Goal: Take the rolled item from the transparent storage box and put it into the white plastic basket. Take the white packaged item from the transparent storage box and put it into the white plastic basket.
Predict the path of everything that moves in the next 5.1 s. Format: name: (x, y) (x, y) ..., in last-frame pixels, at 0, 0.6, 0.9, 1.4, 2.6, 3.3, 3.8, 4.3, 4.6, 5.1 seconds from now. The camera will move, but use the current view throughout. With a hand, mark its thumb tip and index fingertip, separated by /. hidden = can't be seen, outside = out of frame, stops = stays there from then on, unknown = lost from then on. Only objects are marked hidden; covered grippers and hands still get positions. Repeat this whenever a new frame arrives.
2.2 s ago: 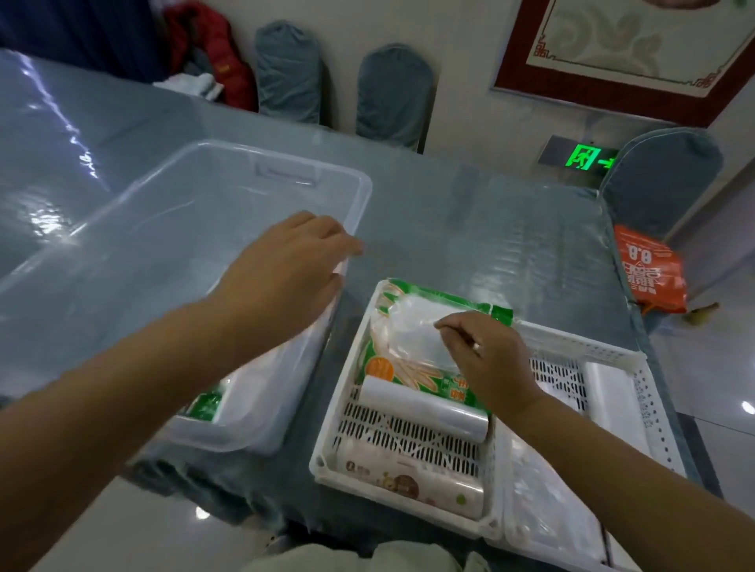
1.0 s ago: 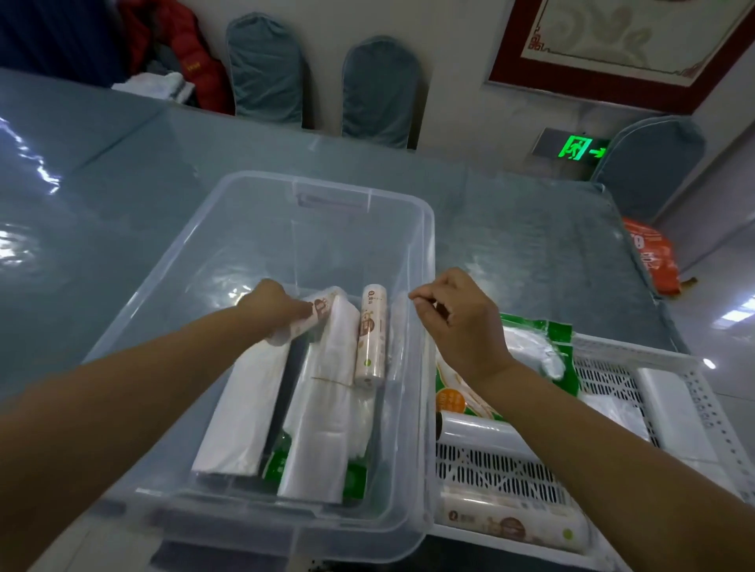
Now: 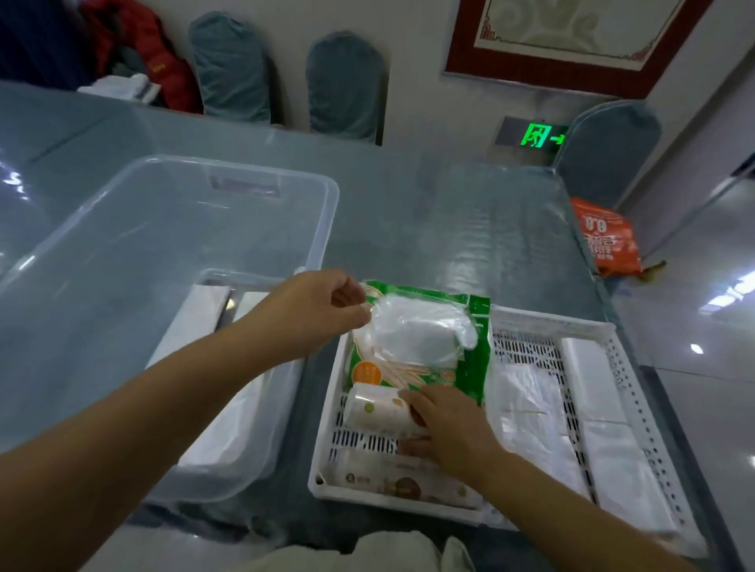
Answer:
white roll with brown printed label: (407, 415) (400, 438) (399, 439) (417, 446) stops
white bag bundle with rubber band: (236, 389) (236, 389) (236, 389) (236, 389) (236, 389) (236, 389) (235, 377) (222, 304) (242, 223) (545, 279)
left hand: (372, 309)/(368, 299) (405, 343)/(402, 325) (413, 377)/(405, 361) (406, 352)/(381, 308) (418, 292)/(405, 257) (197, 304)/(199, 298) (237, 362)/(222, 350) (218, 276)/(217, 276) (233, 198)/(236, 185) (541, 269)/(550, 255)
right hand: (396, 450)/(399, 400) (413, 424)/(421, 391) (417, 418)/(423, 391) (428, 360)/(432, 321) (438, 312)/(429, 295) (264, 240)/(252, 236) (276, 256)/(264, 260) (271, 248)/(266, 236) (286, 216)/(284, 209) (540, 289)/(561, 271)

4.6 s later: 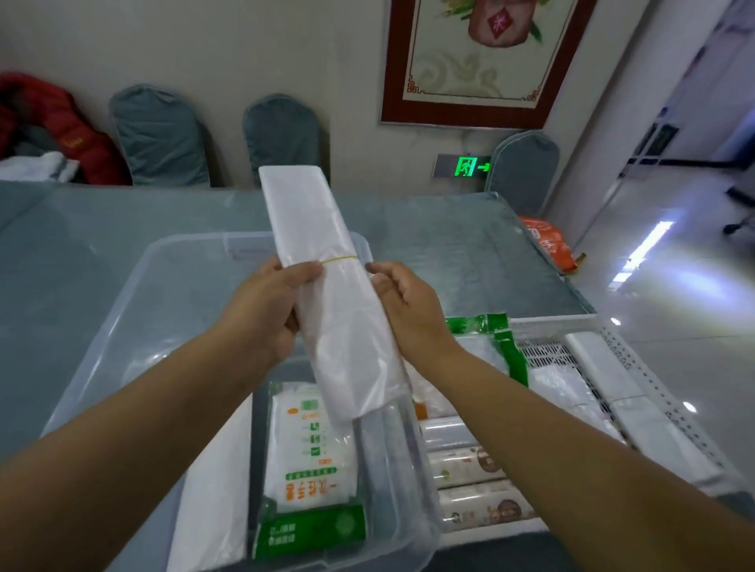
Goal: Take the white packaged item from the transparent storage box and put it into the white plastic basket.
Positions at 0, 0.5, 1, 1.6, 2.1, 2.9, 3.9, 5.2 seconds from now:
white bag bundle with rubber band: (333, 289) (590, 287) (681, 376) (644, 388) (608, 398) (613, 398) (595, 382) (595, 382)
left hand: (320, 267)/(320, 254) (596, 279)/(595, 267) (601, 424)/(623, 412) (607, 412)/(616, 413) (602, 405)/(612, 414) (578, 418)/(614, 416) (587, 439)/(624, 425) (447, 372)/(448, 343)
right hand: (376, 275)/(364, 269) (601, 295)/(611, 278) (687, 366)/(696, 354) (658, 391)/(665, 380) (631, 413)/(628, 390) (624, 415)/(633, 426) (602, 404)/(609, 414) (503, 327)/(503, 332)

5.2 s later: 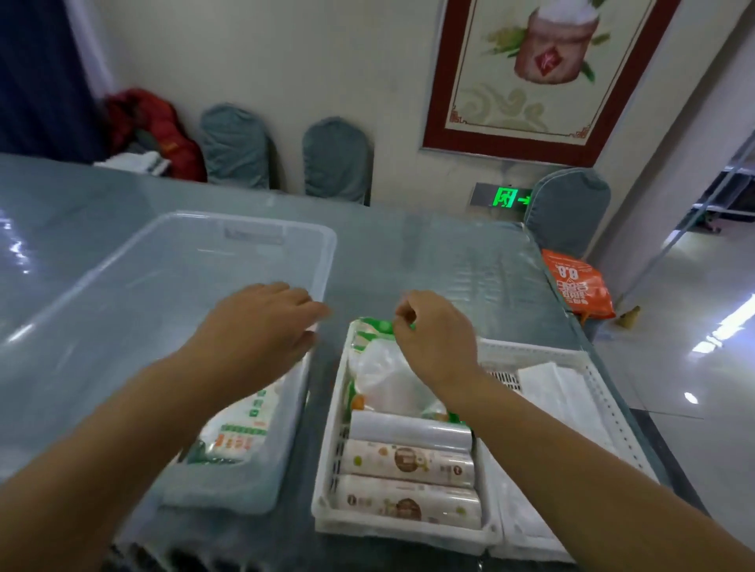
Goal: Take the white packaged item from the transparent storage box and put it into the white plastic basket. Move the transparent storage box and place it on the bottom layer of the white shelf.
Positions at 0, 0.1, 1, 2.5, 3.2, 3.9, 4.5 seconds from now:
transparent storage box: (177, 348) (177, 348) (311, 326) outside outside outside outside
left hand: (315, 334)/(330, 313) (236, 315)/(254, 294) outside/(14, 236) outside outside outside outside
right hand: (403, 316)/(401, 321) (347, 309)/(350, 315) (286, 332)/(309, 307) unknown

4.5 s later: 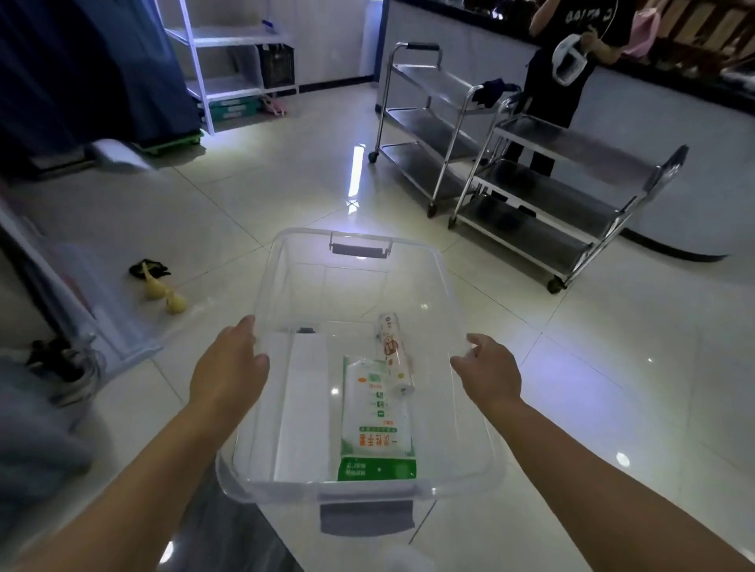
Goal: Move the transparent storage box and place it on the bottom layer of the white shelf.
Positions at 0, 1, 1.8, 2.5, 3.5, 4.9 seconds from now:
transparent storage box: (357, 375) (319, 154) (316, 87) (280, 49) (256, 29) (231, 56)
left hand: (260, 349)/(248, 315) (272, 150)/(268, 145) (283, 79)/(280, 78) (252, 42)/(250, 38) (234, 24)/(231, 20) (214, 56)/(213, 56)
right hand: (457, 359)/(464, 336) (361, 139)/(364, 133) (347, 78)/(346, 75) (304, 41)/(308, 40) (275, 24)/(277, 24) (246, 53)/(247, 53)

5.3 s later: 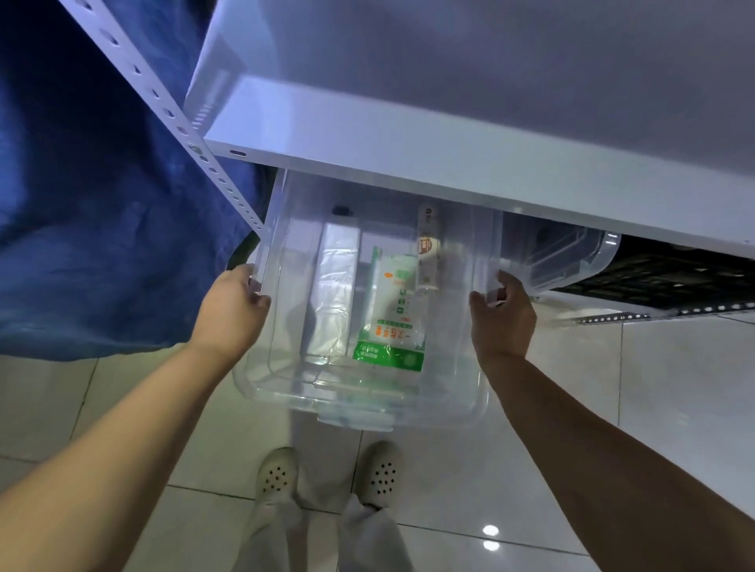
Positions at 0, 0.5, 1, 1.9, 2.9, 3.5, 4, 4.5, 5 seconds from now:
transparent storage box: (375, 295) (377, 285) (375, 274) (379, 257) (359, 253) (348, 254) (368, 259) (371, 233) (373, 221)
transparent box lid: (564, 256) (564, 256) (564, 256) (568, 260) (472, 279) (379, 254) (380, 252) (377, 228) (374, 210)
left hand: (258, 293)/(257, 281) (267, 295)/(259, 273) (257, 262)/(253, 280) (337, 313)/(323, 276) (300, 306)/(298, 284) (273, 280)/(254, 266) (274, 284)/(263, 272) (290, 244)/(272, 244) (298, 200)/(295, 207)
right hand: (473, 291)/(495, 272) (468, 283)/(484, 273) (469, 299)/(492, 278) (578, 263)/(608, 262) (366, 305)/(411, 304) (314, 319)/(320, 295) (459, 312)/(489, 290) (470, 261)/(485, 274) (442, 240)/(472, 242)

